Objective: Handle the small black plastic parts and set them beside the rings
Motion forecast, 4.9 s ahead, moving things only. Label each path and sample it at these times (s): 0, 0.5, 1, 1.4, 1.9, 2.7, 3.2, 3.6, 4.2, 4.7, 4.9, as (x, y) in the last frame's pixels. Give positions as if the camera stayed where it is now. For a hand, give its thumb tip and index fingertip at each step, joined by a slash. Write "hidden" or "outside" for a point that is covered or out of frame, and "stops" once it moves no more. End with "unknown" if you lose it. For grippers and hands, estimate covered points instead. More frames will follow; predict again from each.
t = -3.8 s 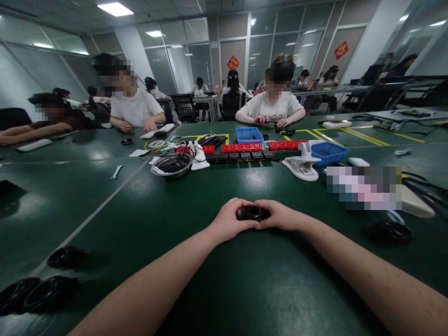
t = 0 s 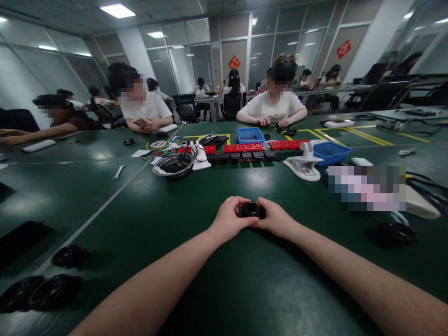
right hand: (250, 223)/(259, 214) (251, 227)/(248, 205) (259, 225)/(249, 215) (258, 225)/(248, 213) (254, 225)/(258, 214) (259, 225)/(252, 216) (259, 225)/(253, 217) (259, 225)/(252, 216) (252, 223)/(258, 215) (256, 230)/(253, 217) (259, 226)/(253, 218)

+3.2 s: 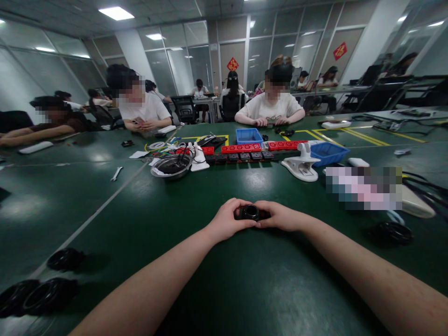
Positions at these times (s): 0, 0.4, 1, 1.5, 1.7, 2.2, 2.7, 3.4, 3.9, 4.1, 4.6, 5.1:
right hand: (257, 226)/(251, 218) (256, 226)/(250, 217) (250, 224)/(256, 215) (254, 230)/(250, 218) (257, 227)/(251, 219) (256, 227)/(251, 218) (255, 229)/(253, 217) (248, 227)/(250, 211) (255, 227)/(251, 219) (256, 226)/(252, 218) (255, 226)/(250, 216) (250, 221)/(256, 216)

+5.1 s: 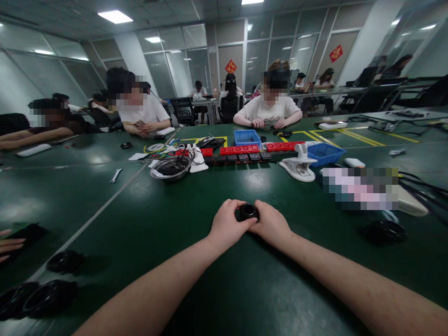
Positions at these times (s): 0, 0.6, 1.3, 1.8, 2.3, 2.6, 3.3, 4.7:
right hand: (249, 221)/(255, 216) (257, 230)/(247, 219) (247, 229)/(255, 217) (253, 229)/(244, 215) (257, 226)/(249, 219) (256, 226)/(248, 218) (252, 229)/(251, 216) (258, 228)/(249, 219)

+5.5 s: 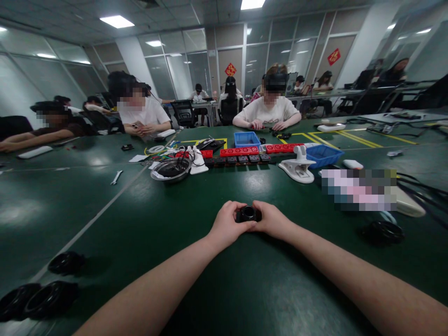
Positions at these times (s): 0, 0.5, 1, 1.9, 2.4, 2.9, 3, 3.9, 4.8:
right hand: (247, 229)/(254, 218) (253, 230)/(246, 218) (256, 228)/(247, 218) (244, 228)/(250, 215) (256, 231)/(246, 220) stops

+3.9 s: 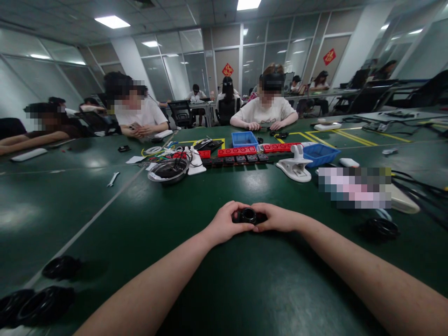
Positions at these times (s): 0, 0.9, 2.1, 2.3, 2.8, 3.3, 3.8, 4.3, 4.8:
right hand: (254, 231)/(246, 221) (254, 231)/(247, 219) (256, 228)/(246, 220) (255, 228)/(247, 220) (252, 229)/(253, 218) (244, 223)/(251, 217) (256, 231)/(247, 220) (256, 232)/(248, 222) (244, 227)/(252, 218)

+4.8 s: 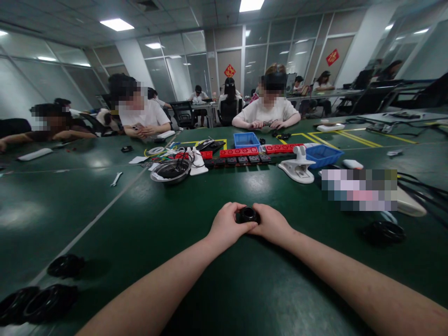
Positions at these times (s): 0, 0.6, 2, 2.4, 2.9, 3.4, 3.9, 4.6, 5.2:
right hand: (246, 228)/(254, 219) (255, 230)/(249, 220) (246, 225)/(254, 217) (254, 228)/(247, 218) (255, 227)/(250, 219) (253, 229)/(252, 218) (247, 230)/(244, 210) (256, 233)/(249, 221) (248, 231)/(254, 219)

